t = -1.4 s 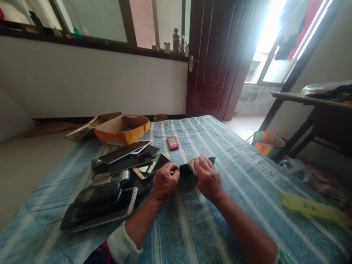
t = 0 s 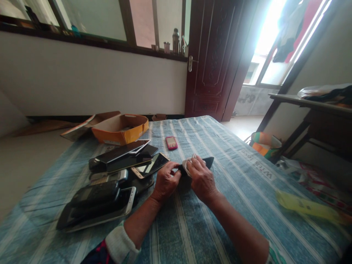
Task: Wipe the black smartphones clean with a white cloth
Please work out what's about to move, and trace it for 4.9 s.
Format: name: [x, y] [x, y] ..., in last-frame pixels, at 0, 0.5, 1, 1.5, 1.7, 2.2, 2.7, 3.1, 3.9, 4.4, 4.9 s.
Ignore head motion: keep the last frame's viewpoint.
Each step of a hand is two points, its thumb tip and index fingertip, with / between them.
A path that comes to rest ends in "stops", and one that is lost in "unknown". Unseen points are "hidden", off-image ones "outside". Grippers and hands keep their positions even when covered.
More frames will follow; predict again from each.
black smartphone: [195, 167] [192, 167] [195, 166] [195, 165] [196, 165] [199, 163] [194, 165] [184, 170] [184, 169] [185, 168] [183, 170]
white cloth: [187, 165] [196, 162] [214, 160] [213, 162] [213, 163] [218, 157] [208, 155] [189, 157] [188, 156] [190, 152] [185, 153]
left hand: [179, 170]/[182, 168] [181, 167]/[181, 169] [181, 166]/[182, 169] [182, 165]/[182, 168] [183, 166]/[183, 168] [186, 167]/[187, 167] [185, 170]/[189, 169] [179, 162]/[183, 159] [185, 159]/[187, 154] [185, 160]/[187, 155] [182, 158]/[185, 154]
right hand: [193, 172]/[185, 163] [202, 167]/[194, 161] [217, 163]/[210, 162] [217, 167]/[212, 166] [217, 167]/[213, 167] [220, 159]/[214, 155] [212, 160]/[205, 150] [195, 162]/[188, 153] [192, 159]/[184, 150] [195, 158]/[188, 148] [191, 161]/[184, 150]

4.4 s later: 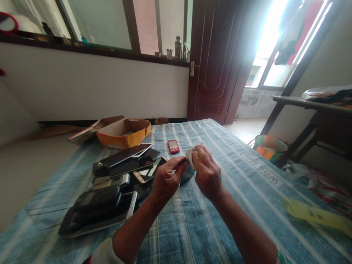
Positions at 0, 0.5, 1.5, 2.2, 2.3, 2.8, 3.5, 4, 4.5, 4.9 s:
black smartphone: [187, 172] [184, 174] [189, 167] [188, 169] [189, 168] [188, 168] [188, 166] [188, 171] [197, 189] [195, 198]
white cloth: [191, 156] [187, 157] [201, 156] [199, 155] [200, 158] [200, 159] [197, 168] [198, 159] [198, 167] [188, 178]
left hand: [187, 164]/[189, 159] [184, 162]/[186, 158] [186, 163]/[188, 160] [185, 162]/[187, 159] [185, 161]/[187, 159] [184, 161]/[186, 159] [183, 160]/[184, 158] [182, 160]/[182, 157] [185, 169]/[186, 172] [180, 178]/[182, 182]
right hand: [197, 162]/[189, 152] [193, 165]/[186, 153] [203, 159]/[196, 154] [201, 162]/[194, 151] [200, 163]/[194, 159] [199, 163]/[194, 162] [198, 169]/[194, 171] [199, 164]/[195, 166] [204, 171]/[200, 175] [196, 183]/[190, 184]

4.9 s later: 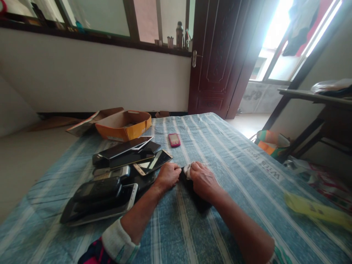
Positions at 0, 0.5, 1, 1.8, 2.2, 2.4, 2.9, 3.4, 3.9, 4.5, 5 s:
white cloth: [188, 172] [184, 174] [183, 172] [184, 169] [182, 170] [181, 170] [186, 167] [185, 167] [197, 163] stops
right hand: [196, 177]/[190, 177] [187, 180]/[181, 174] [185, 177]/[179, 177] [188, 177]/[181, 180] [183, 175]/[179, 178] [181, 177]/[179, 178] [187, 172]/[184, 173] [185, 173]/[183, 173] [197, 169]/[192, 167] [196, 170]/[192, 169] [194, 171]/[190, 172]

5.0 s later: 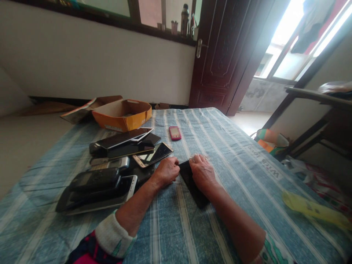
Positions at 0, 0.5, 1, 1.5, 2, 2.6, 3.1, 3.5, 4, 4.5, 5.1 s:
white cloth: [195, 158] [192, 162] [194, 164] [190, 171] [197, 178] [210, 184] [196, 182] [205, 193] [208, 192] [214, 184] [195, 163]
right hand: [194, 166]/[190, 166] [193, 170]/[188, 169] [183, 175]/[181, 174] [190, 183]/[185, 175] [198, 189]/[188, 181] [210, 197]/[200, 186] [194, 195]/[185, 185] [207, 210]/[197, 198] [211, 210]/[199, 195] [213, 197]/[203, 186] [195, 172]/[189, 170]

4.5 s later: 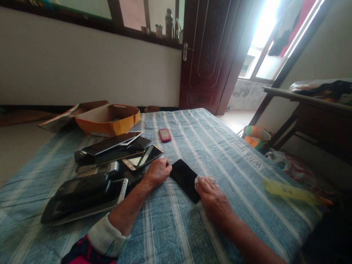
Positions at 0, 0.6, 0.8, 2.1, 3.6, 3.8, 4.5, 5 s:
black smartphone: [187, 179] [185, 180] [186, 180] [190, 176] [189, 171] [189, 171] [190, 171] [192, 170]
white cloth: [203, 180] [186, 163] [186, 170] [204, 183] [201, 166] [188, 162] [203, 161] [177, 159]
left hand: [169, 167]/[170, 171] [170, 167]/[168, 173] [170, 167]/[167, 174] [171, 166]/[169, 172] [179, 183]/[178, 163] [179, 184]/[176, 164] [179, 184]/[178, 166] [178, 181]/[175, 156]
right hand: [204, 193]/[193, 184] [186, 171]/[180, 170] [185, 181]/[178, 174] [205, 201]/[196, 193] [205, 172]/[197, 168] [188, 168]/[184, 169] [205, 167]/[197, 166] [175, 168]/[173, 166]

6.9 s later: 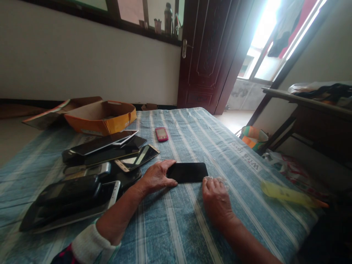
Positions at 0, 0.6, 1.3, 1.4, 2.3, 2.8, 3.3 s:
white cloth: [211, 180] [201, 174] [197, 171] [189, 172] [191, 172] [204, 170] [193, 171]
right hand: [209, 186]/[205, 179] [190, 182]/[188, 182] [190, 181]/[186, 173] [182, 184]/[179, 175] [185, 183]/[181, 175] [202, 179]/[196, 171] [188, 181]/[182, 174]

